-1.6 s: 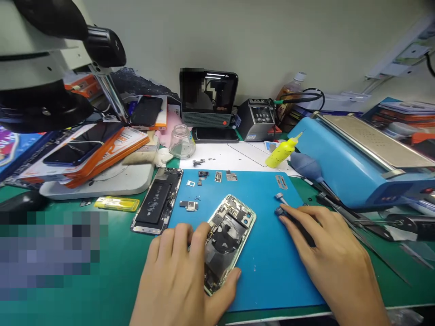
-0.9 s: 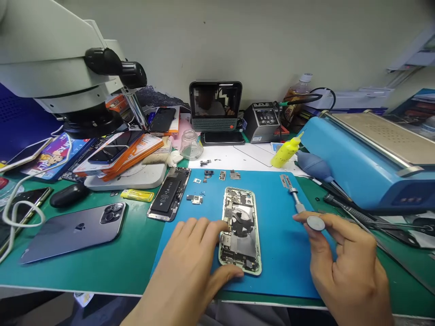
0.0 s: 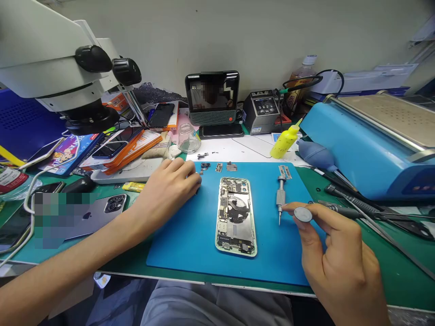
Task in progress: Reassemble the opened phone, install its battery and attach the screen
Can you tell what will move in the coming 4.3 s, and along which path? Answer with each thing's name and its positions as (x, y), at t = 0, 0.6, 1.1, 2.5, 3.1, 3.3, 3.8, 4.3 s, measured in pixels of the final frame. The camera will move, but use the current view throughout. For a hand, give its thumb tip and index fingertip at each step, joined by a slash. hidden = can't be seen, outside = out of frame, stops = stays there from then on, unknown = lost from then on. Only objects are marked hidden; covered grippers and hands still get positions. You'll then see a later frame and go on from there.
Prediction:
black screwdriver with white rings: (304, 216) (337, 243) (264, 249) (246, 245) (289, 216) (294, 222) (293, 197) hidden
silver precision screwdriver: (281, 197) (281, 197) (281, 197) (281, 197) (281, 197) (281, 197) (281, 197) (269, 191)
small silver SIM reader module: (198, 187) (201, 214) (224, 227) stops
left hand: (197, 180)/(194, 184) (208, 211)/(208, 211) (209, 220)/(214, 220) (194, 244)/(214, 229) (202, 250)/(223, 235) (202, 248)/(224, 235) (212, 250)/(222, 235) (211, 249)/(223, 234)
right hand: (293, 220)/(294, 206) (292, 228)/(291, 208) (236, 233)/(229, 229) (239, 232)/(224, 224) (280, 221)/(294, 183) (284, 224)/(300, 191) (289, 193)/(296, 188) (266, 194)/(265, 190)

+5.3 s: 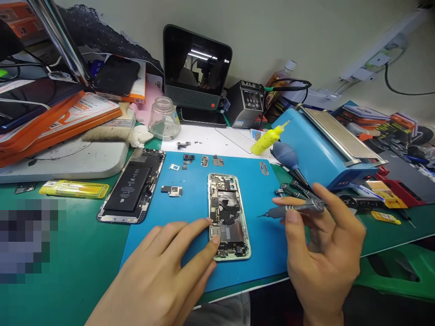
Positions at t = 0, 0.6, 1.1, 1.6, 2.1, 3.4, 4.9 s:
silver precision screwdriver: (291, 210) (240, 191) (236, 189) (239, 222) (239, 220) (274, 210) (274, 210)
gunmetal gray precision screwdriver: hidden hidden hidden hidden hidden (299, 195) (260, 237)
left hand: (204, 258)/(218, 239) (212, 252)/(219, 235) (214, 250)/(218, 233) (215, 255)/(216, 239) (210, 251)/(216, 236) (209, 261)/(221, 240) (196, 253)/(218, 234)
right hand: (283, 209)/(315, 181) (233, 196)/(235, 183) (235, 188)/(237, 172) (234, 212)/(246, 184) (231, 211)/(245, 181) (288, 208)/(301, 183) (264, 226)/(277, 205)

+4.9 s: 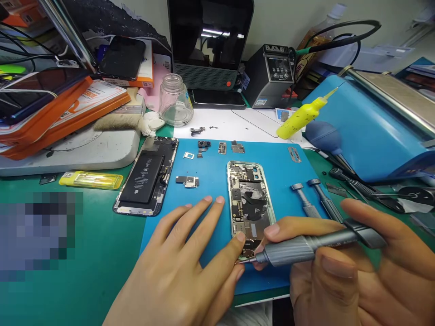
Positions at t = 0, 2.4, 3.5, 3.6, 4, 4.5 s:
black screwdriver with white rings: hidden (304, 247) (296, 244) (294, 246) (306, 245) hidden
gunmetal gray precision screwdriver: (309, 246) (316, 205) (316, 205) (316, 205) (316, 205) (332, 210)
left hand: (218, 253)/(243, 233) (215, 252)/(242, 235) (219, 253)/(242, 237) (223, 253)/(243, 237) (230, 255)/(243, 238) (242, 271)/(246, 249)
right hand: (315, 232)/(336, 204) (279, 249)/(293, 224) (301, 252)/(322, 235) (306, 256)/(321, 228) (309, 251)/(313, 217) (313, 212)/(425, 163)

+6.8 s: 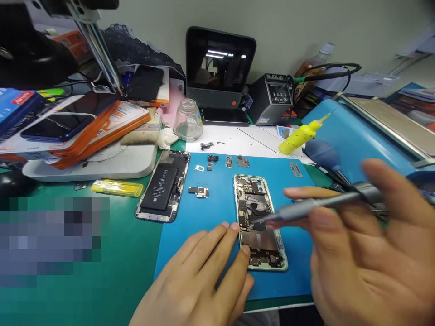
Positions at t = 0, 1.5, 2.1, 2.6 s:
left hand: (250, 267)/(249, 248) (242, 264)/(248, 248) stops

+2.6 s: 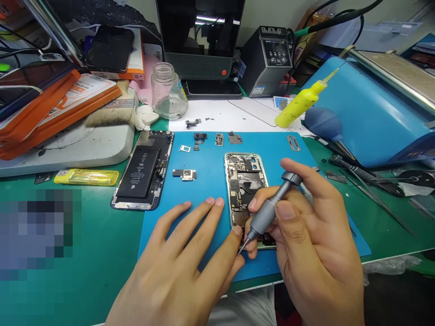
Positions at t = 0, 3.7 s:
gunmetal gray precision screwdriver: (267, 212) (328, 191)
right hand: (281, 193)/(283, 163) (269, 214)/(306, 166)

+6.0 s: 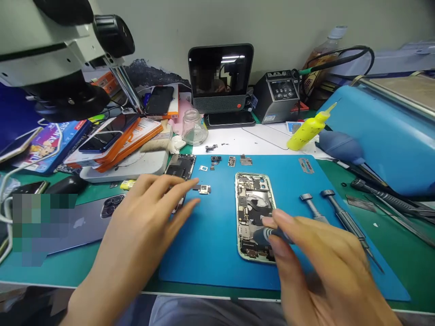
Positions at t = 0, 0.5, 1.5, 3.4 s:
black screwdriver with white rings: (279, 235) (395, 212) (331, 227) (345, 211)
black and silver speaker module: (203, 189) (205, 192) (218, 227) (219, 221)
left hand: (193, 202)/(197, 182) (209, 193)/(208, 188) (223, 214)/(218, 212) (203, 197)/(206, 201)
right hand: (279, 240)/(283, 215) (390, 215)/(403, 183) (320, 213)/(321, 214) (335, 215)/(321, 200)

